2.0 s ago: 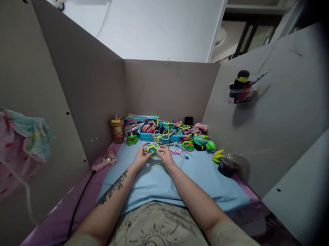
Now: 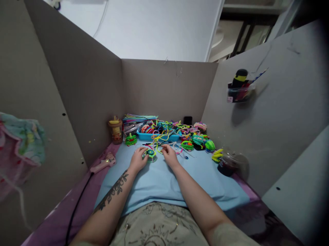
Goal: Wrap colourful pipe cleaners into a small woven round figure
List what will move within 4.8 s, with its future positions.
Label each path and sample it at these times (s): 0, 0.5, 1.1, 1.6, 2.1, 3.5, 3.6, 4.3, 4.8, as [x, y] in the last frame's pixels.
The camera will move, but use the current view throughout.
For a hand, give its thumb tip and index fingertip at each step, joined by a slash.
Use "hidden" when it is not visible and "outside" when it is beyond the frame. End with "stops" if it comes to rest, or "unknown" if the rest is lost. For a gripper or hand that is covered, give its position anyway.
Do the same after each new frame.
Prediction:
neon yellow pipe cleaner: [158, 149] [155, 149] [151, 148] [151, 145] [157, 145] [161, 145] stops
left hand: [148, 155]/[150, 149] [155, 159]/[156, 159] [135, 148]/[136, 148] [128, 147]/[129, 147] [133, 146]/[133, 147] [153, 152]/[152, 154] [150, 151]/[152, 152] [150, 155]/[152, 147] [152, 159]/[153, 150]
right hand: [162, 150]/[161, 148] [157, 156]/[156, 156] [163, 150]/[160, 151] [172, 146]/[169, 146] [185, 145]/[181, 144] [157, 155]/[154, 154] [159, 153]/[155, 153] [157, 157]/[153, 157] [160, 155]/[157, 156]

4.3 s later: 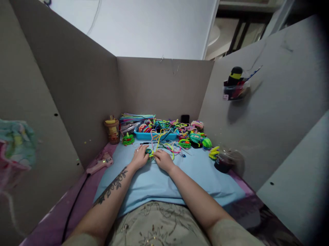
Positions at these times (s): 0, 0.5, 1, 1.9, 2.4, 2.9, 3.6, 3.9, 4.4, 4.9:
left hand: [148, 154]/[149, 146] [150, 158]/[150, 149] [151, 155]/[151, 147] [150, 155]/[151, 147] [151, 156]/[150, 147] [151, 156]/[150, 147] [151, 155]/[149, 146] [152, 155]/[147, 145] stops
right hand: [154, 156]/[151, 156] [158, 154]/[155, 155] [156, 154]/[154, 155] [156, 153]/[154, 155] [159, 151]/[156, 153] [157, 152]/[154, 153] [157, 151]/[155, 152] [156, 152]/[153, 153] stops

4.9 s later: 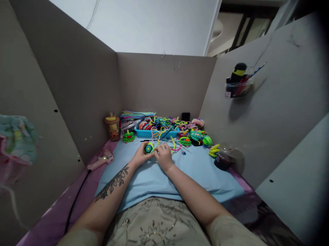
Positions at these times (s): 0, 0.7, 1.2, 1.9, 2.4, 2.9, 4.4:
small green and blue woven pipe cleaner figure: [149, 149] [149, 150] [149, 150] [149, 150] [149, 150] [149, 149] [157, 144]
left hand: [154, 154]/[150, 144] [153, 154]/[150, 146] [153, 154]/[151, 145] [152, 152]/[149, 144] [150, 152]/[148, 141] [152, 153]/[148, 142] [162, 155]/[160, 147]
right hand: [155, 150]/[154, 152] [155, 151]/[153, 151] [155, 151]/[153, 152] [155, 152]/[153, 153] [155, 152]/[153, 153] [155, 152]/[154, 153] [161, 146]/[162, 149]

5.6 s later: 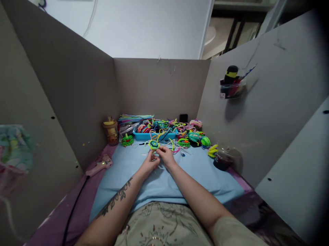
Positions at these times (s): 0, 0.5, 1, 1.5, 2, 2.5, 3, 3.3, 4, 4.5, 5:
small green and blue woven pipe cleaner figure: [154, 146] [154, 148] [150, 155] [150, 156] [150, 152] [148, 155] [149, 156] [150, 152] [145, 152] [136, 149] [146, 153]
neon yellow pipe cleaner: [159, 138] [159, 138] [158, 142] [157, 143] [157, 143] [156, 144] [156, 145] [157, 143] [156, 146] [154, 148] [161, 152]
left hand: [162, 160]/[158, 150] [153, 154]/[149, 147] [150, 151]/[148, 148] [151, 153]/[150, 150] [152, 156]/[149, 146] [153, 159]/[152, 149] [154, 160]/[153, 150] [152, 158]/[151, 148] [148, 156]/[146, 150] [141, 151]/[137, 146] [149, 157]/[147, 150]
right hand: [157, 150]/[157, 150] [158, 150]/[159, 152] [154, 157]/[153, 156] [154, 158]/[155, 157] [155, 155]/[156, 155] [155, 154]/[154, 155] [155, 153]/[156, 156] [156, 153]/[155, 155] [156, 155]/[154, 154] [167, 148]/[164, 148] [162, 148]/[159, 147]

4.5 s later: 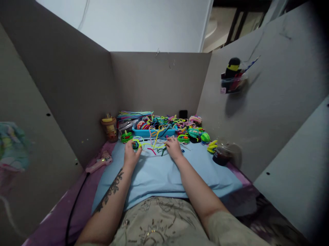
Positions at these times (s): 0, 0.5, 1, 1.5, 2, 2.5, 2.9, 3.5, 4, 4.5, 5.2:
small green and blue woven pipe cleaner figure: [136, 146] [145, 149] [141, 146] [143, 148] [148, 150] [147, 147] [144, 146] [144, 146] [134, 144] [142, 147] [147, 150]
neon yellow pipe cleaner: [154, 144] [160, 149] [156, 152] [158, 149] [160, 151] [159, 145] [157, 139] [154, 136] [145, 144] [150, 146] [152, 153]
left hand: [140, 147]/[136, 143] [148, 154]/[146, 147] [145, 150]/[141, 145] [147, 152]/[143, 147] [151, 155]/[150, 150] [150, 151]/[147, 146] [149, 149]/[143, 145] [149, 147]/[143, 144] [139, 143]/[132, 144] [146, 147]/[141, 144] [149, 150]/[148, 146]
right hand: [166, 144]/[163, 144] [161, 144]/[158, 143] [158, 148]/[155, 148] [162, 145]/[161, 143] [158, 146]/[158, 145] [153, 151]/[154, 144] [147, 156]/[149, 151] [153, 151]/[151, 151] [157, 154]/[156, 157] [153, 144]/[154, 140] [150, 153]/[150, 154]

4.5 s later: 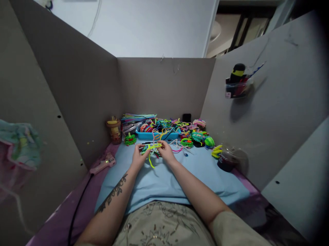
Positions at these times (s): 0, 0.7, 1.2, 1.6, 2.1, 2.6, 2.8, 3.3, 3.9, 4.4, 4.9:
small green and blue woven pipe cleaner figure: [145, 149] [150, 152] [155, 153] [159, 149] [154, 147] [150, 152] [151, 153] [152, 154] [152, 157] [152, 151] [151, 155]
neon yellow pipe cleaner: [153, 148] [155, 156] [159, 152] [151, 148] [152, 149] [153, 165] [158, 164] [159, 159] [158, 160] [159, 158] [161, 163]
left hand: [149, 150]/[144, 146] [152, 153]/[152, 148] [157, 159]/[158, 159] [139, 145]/[139, 146] [143, 147]/[144, 145] [153, 155]/[151, 146] [152, 154]/[150, 149] [153, 155]/[150, 153] [153, 156]/[151, 155] [152, 155]/[150, 145] [152, 154]/[151, 145]
right hand: [156, 146]/[157, 143] [153, 156]/[153, 157] [159, 150]/[159, 153] [164, 147]/[164, 148] [162, 148]/[160, 147] [158, 152]/[154, 150] [158, 153]/[155, 150] [157, 151]/[154, 150] [154, 158]/[154, 158] [157, 152]/[157, 153] [153, 156]/[154, 155]

